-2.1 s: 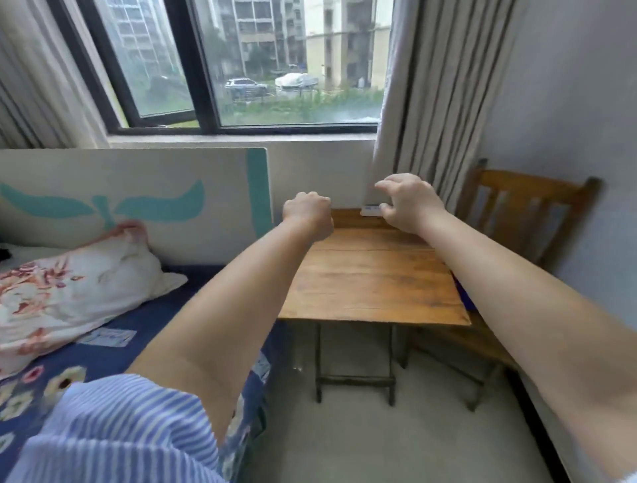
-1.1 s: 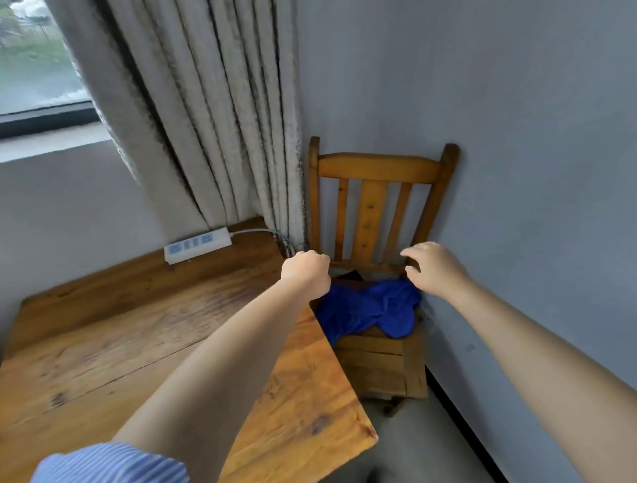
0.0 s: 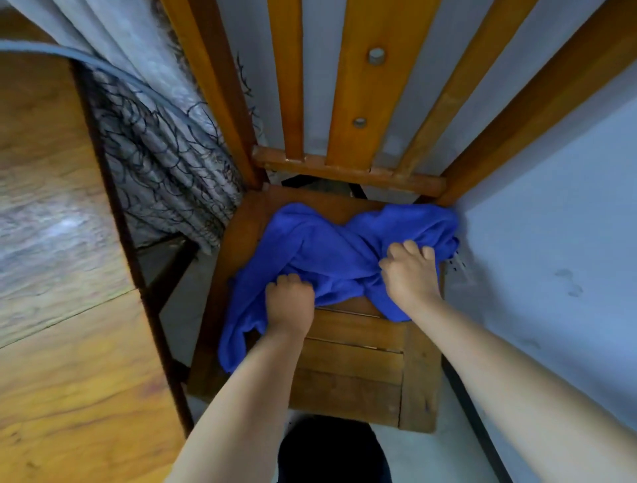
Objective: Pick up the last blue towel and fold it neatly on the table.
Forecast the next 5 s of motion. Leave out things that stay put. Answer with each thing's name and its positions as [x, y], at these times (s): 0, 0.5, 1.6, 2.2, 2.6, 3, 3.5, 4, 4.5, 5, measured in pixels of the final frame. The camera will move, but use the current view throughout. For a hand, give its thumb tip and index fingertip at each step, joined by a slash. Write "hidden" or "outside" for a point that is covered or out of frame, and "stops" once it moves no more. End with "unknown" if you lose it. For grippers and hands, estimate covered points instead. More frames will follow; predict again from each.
blue microfiber towel: [340, 259] [356, 249] outside outside outside outside outside outside hidden hidden
left hand: [299, 286]/[299, 287] [270, 207]/[261, 230] outside outside unknown
right hand: [398, 286]/[394, 288] [415, 161]/[411, 165] outside outside outside unknown

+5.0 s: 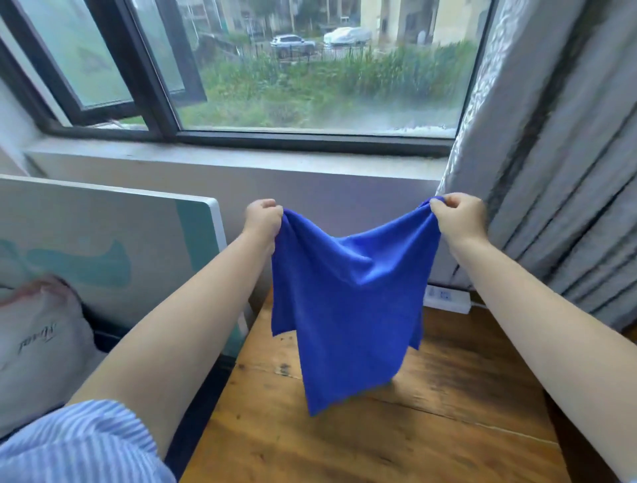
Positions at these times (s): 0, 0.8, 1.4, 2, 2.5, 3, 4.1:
blue microfiber towel: [350, 304] [318, 412] [312, 468] [324, 469] [321, 461] [313, 465] [321, 452]
left hand: [278, 213]/[288, 207] [241, 415]/[242, 427] outside [282, 359]/[274, 356] [281, 362]/[285, 356] [250, 355]/[255, 353] [283, 346]/[284, 347]
right hand: [434, 202]/[428, 218] outside outside [406, 381]/[415, 375] [390, 418]/[384, 413] [366, 405]/[361, 403] [407, 385]/[406, 388]

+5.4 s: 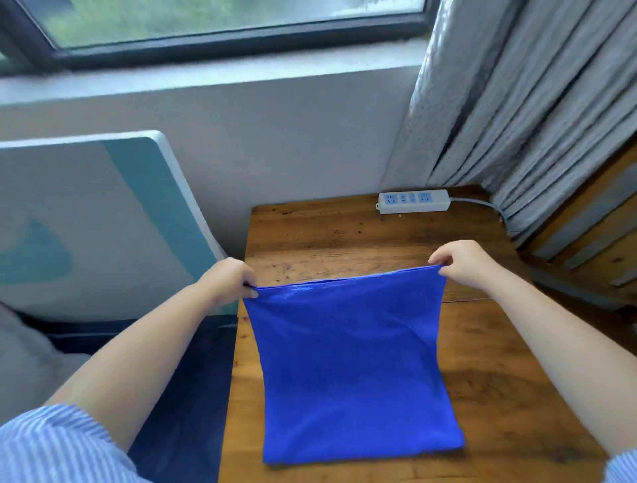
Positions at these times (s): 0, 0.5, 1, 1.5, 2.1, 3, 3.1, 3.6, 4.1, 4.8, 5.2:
blue microfiber towel: [353, 367] [343, 201] [342, 229] [331, 196] [339, 313] [337, 358] [338, 357] [338, 357] [338, 357] [340, 377] [339, 400]
left hand: [256, 291]/[250, 290] [162, 152]/[163, 157] [162, 138]/[167, 146] [192, 151]/[199, 155] [249, 365]/[242, 368] [239, 447]/[236, 462] [250, 414]/[248, 426] [318, 291]/[313, 275] [290, 280]/[286, 269] [244, 322]/[249, 318] [222, 435]/[231, 426]
right hand: [443, 269]/[428, 264] [551, 146]/[528, 127] [549, 96]/[519, 82] [477, 115]/[457, 106] [450, 363]/[442, 367] [425, 447]/[421, 449] [406, 410]/[403, 412] [336, 298]/[338, 290] [391, 278]/[394, 262] [434, 318]/[426, 314] [445, 411]/[441, 409]

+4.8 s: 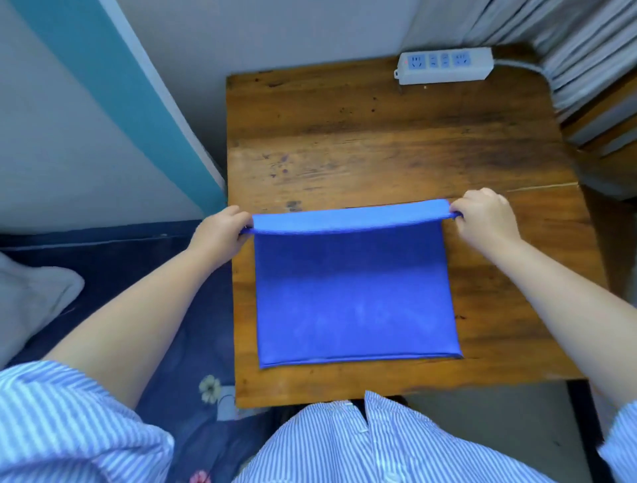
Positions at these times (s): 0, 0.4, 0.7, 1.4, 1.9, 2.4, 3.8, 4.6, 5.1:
blue microfiber towel: [354, 282] [356, 304] [356, 304] [353, 306] [355, 313] [352, 320] [372, 329] [441, 302] [410, 313]
left hand: [242, 228]/[245, 223] [234, 344]/[243, 337] [235, 364]/[244, 356] [258, 364]/[262, 356] [257, 372]/[260, 363] [318, 304]/[313, 293] [430, 277]/[432, 258] [424, 225]/[439, 227] [342, 293]/[352, 294]
right hand: [470, 216]/[460, 212] [478, 313]/[469, 309] [474, 340]/[466, 340] [474, 376]/[464, 369] [470, 372]/[462, 373] [364, 308]/[362, 296] [440, 355]/[456, 345] [520, 301]/[520, 297] [424, 376]/[412, 370]

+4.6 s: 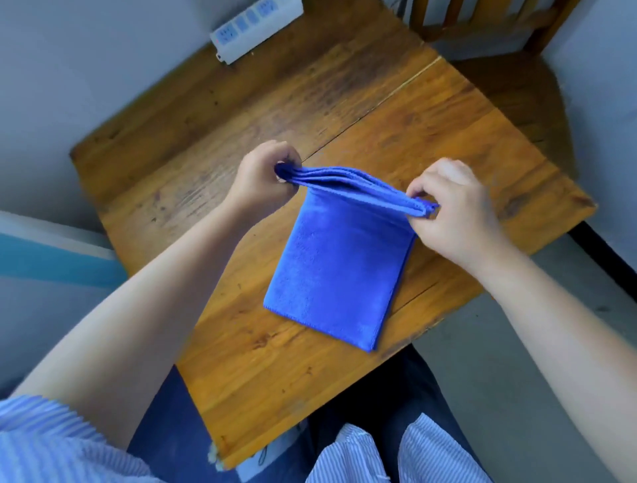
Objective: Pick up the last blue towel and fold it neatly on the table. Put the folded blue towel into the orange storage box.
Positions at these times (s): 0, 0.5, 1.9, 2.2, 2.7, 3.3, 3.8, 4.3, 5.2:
blue microfiber towel: [343, 249] [331, 277] [333, 280] [341, 279] [335, 287] outside hidden hidden outside
left hand: [286, 184]/[300, 176] [256, 296]/[265, 292] [270, 299]/[259, 298] [269, 309]/[264, 305] [276, 312]/[265, 305] outside unknown
right hand: [410, 203]/[408, 200] [375, 333]/[365, 332] [308, 234]/[302, 209] [302, 221]/[295, 219] [299, 244]/[284, 242] outside unknown

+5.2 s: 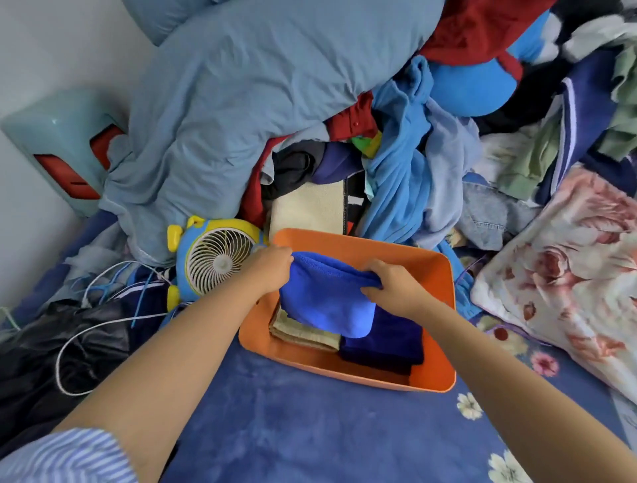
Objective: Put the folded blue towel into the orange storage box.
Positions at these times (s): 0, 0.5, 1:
blue microfiber towel: [328, 294] [314, 307] [320, 311]
left hand: [286, 254]/[282, 256] [293, 256]/[292, 250] [300, 313]/[302, 298]
right hand: [362, 286]/[358, 273] [343, 277]/[348, 272] [342, 297]/[340, 287]

